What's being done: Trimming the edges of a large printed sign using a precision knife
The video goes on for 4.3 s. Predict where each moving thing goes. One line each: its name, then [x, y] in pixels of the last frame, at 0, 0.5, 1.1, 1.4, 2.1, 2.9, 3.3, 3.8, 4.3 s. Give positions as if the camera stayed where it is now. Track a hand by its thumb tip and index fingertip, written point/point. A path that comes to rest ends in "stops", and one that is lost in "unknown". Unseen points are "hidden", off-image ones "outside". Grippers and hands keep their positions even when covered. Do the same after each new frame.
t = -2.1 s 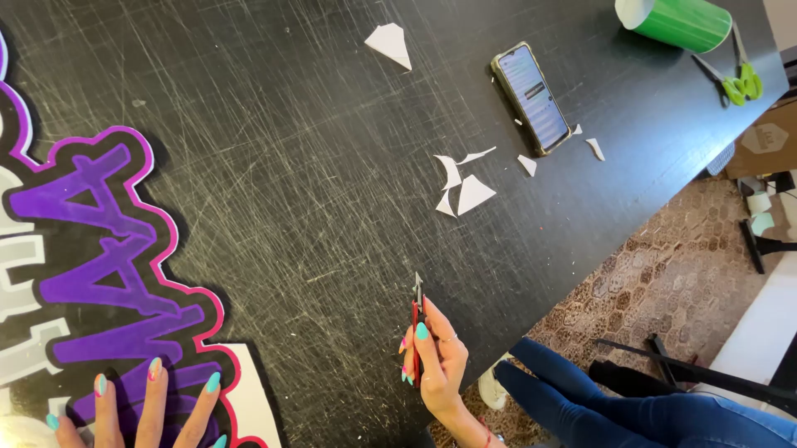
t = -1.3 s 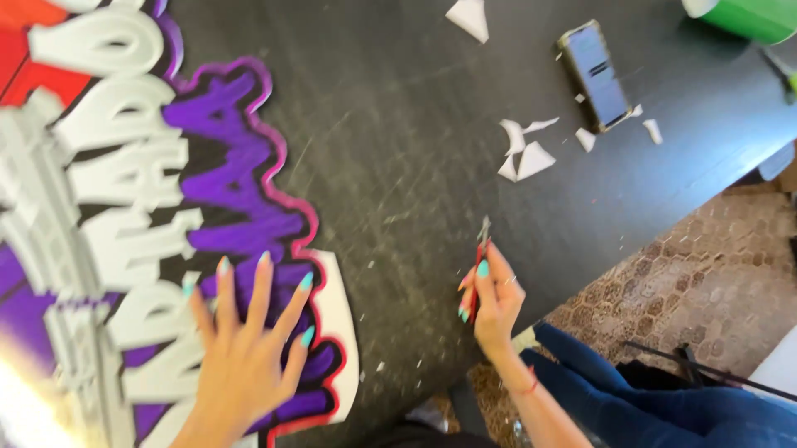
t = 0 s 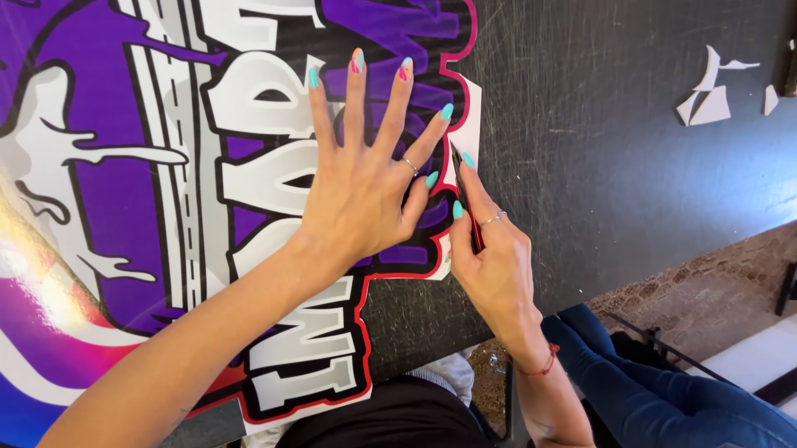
left hand: [427, 179]/[448, 113] [424, 177]/[445, 112] [421, 175]/[443, 114] [419, 172]/[442, 111] stops
right hand: [468, 215]/[467, 168] [469, 217]/[465, 167] [468, 214]/[462, 162] [467, 213]/[461, 163] [468, 213]/[460, 159] [459, 211]/[452, 163] [459, 214]/[456, 165] [463, 218]/[454, 169] [460, 221]/[454, 172]

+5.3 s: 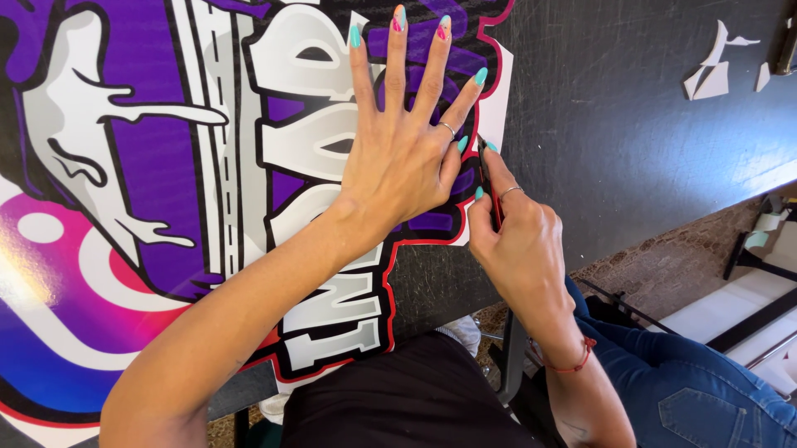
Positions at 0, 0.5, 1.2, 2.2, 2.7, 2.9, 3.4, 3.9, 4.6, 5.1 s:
red precision knife: [491, 197] [490, 201] [487, 211] [624, 232] [505, 280] [439, 282] [399, 277] [391, 280] stops
large printed sign: [227, 164] [227, 164] [227, 164] [215, 169] [178, 235] [175, 246] [153, 261] stops
left hand: [450, 139]/[481, 78] [445, 140]/[479, 78] [445, 144]/[475, 84] [473, 175]/[489, 95] [312, 322]/[321, 238] [324, 315]/[305, 249] [338, 294]/[320, 224] [334, 291]/[316, 221] [333, 296]/[314, 224] [328, 295]/[313, 228]
right hand: [488, 202]/[489, 151] [488, 206]/[487, 161] [480, 215]/[477, 165] [604, 249]/[664, 201] [503, 289]/[503, 255] [445, 291]/[428, 262] [406, 265]/[366, 265] [399, 275]/[363, 266] [397, 279]/[364, 263] [396, 285]/[356, 255]

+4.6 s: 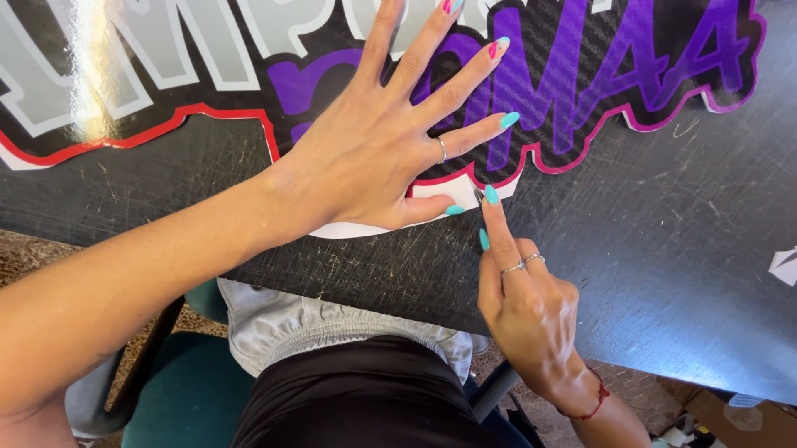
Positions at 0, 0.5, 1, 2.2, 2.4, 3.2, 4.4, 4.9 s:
red precision knife: [501, 239] [494, 236] [502, 269] [537, 260] [530, 279] [549, 215] [545, 205] [543, 206]
large printed sign: [311, 60] [311, 60] [311, 60] [317, 39] [321, 26] [337, 14] outside outside
left hand: [464, 208]/[508, 123] [458, 205]/[506, 126] [452, 214]/[512, 125] [339, 262]/[299, 208] [330, 273]/[306, 215] [507, 179]/[575, 143] [519, 158]/[570, 131] [515, 160]/[569, 131]
right hand: [501, 243]/[495, 203] [491, 250]/[486, 193] [499, 278]/[500, 228] [521, 271]/[549, 223] [527, 280]/[555, 240] [540, 220]/[569, 175] [536, 217]/[563, 171] [537, 216]/[564, 170]

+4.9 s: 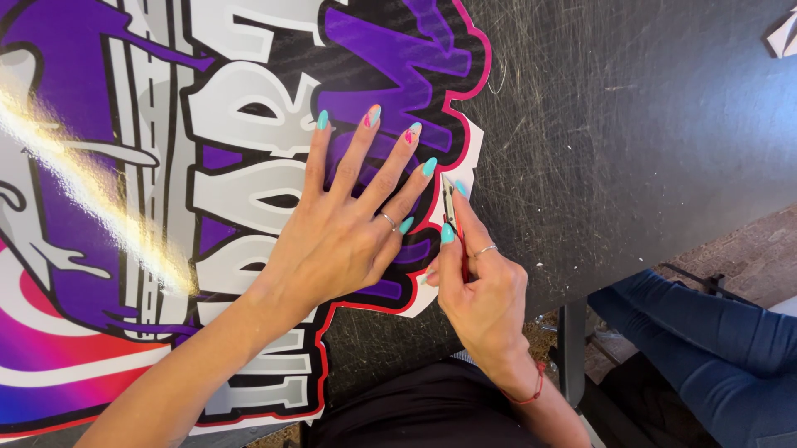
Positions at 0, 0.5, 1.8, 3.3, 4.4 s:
red precision knife: [456, 234] [464, 231] [545, 273] [501, 268] [500, 271]
large printed sign: [187, 187] [187, 187] [193, 248] [209, 235] [209, 235]
left hand: [396, 220]/[425, 170] [397, 222]/[427, 173] [416, 254]/[416, 188] [430, 275]/[441, 192] [430, 278]/[454, 211]
right hand: [456, 245]/[454, 193] [462, 238]/[459, 189] [543, 275]/[530, 240] [517, 265]/[466, 244] [491, 283]/[466, 245]

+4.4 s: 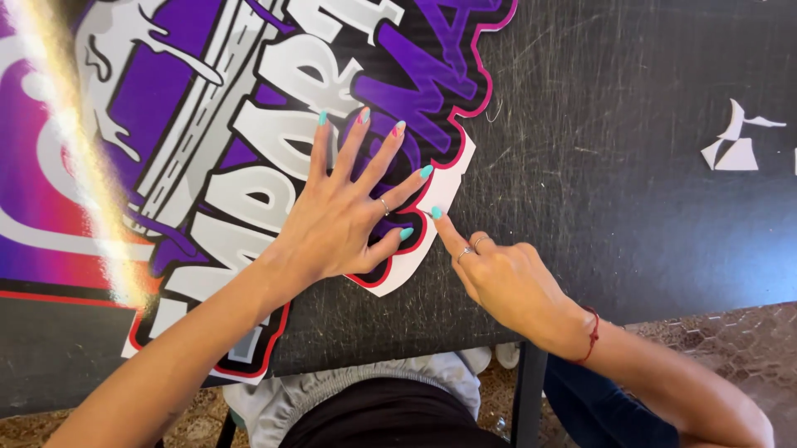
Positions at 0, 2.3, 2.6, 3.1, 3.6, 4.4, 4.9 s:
red precision knife: [466, 244] [441, 299] [442, 353] [269, 294] [259, 277] stops
large printed sign: [224, 137] [204, 184] [269, 232] [170, 206] [165, 192] stops
left hand: [405, 233]/[427, 175] [283, 341]/[257, 296] [212, 405]/[179, 378] [239, 318]/[184, 271] [232, 307]/[185, 253] [236, 308]/[186, 252] [237, 310]/[181, 257]
right hand: [458, 256]/[438, 218] [432, 338]/[402, 299] [440, 355]/[420, 330] [272, 284]/[240, 300] [269, 265]/[235, 285] [280, 271]/[235, 285] [282, 278]/[233, 288]

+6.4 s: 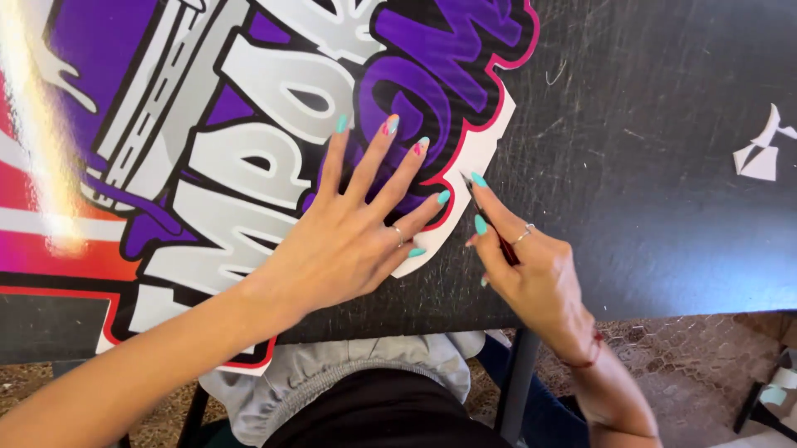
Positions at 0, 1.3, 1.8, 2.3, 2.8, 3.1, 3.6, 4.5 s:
red precision knife: [496, 230] [489, 221] [478, 210] [489, 216] [492, 212] [498, 214] [497, 220] [554, 182]
large printed sign: [218, 124] [213, 128] [213, 128] [213, 128] [213, 128] [213, 128] [213, 128] [219, 98]
left hand: [415, 247]/[440, 197] [412, 239]/[437, 191] [409, 241]/[435, 193] [408, 241]/[427, 195] [406, 240]/[425, 195] [408, 240]/[430, 195] [416, 247]/[441, 195] [447, 299]/[443, 248]
right hand: [485, 234]/[477, 187] [487, 227]/[453, 178] [493, 219]/[474, 203] [485, 230]/[452, 182] [491, 224]/[455, 184] [493, 226]/[459, 183] [523, 240]/[513, 196] [501, 177]/[490, 193]

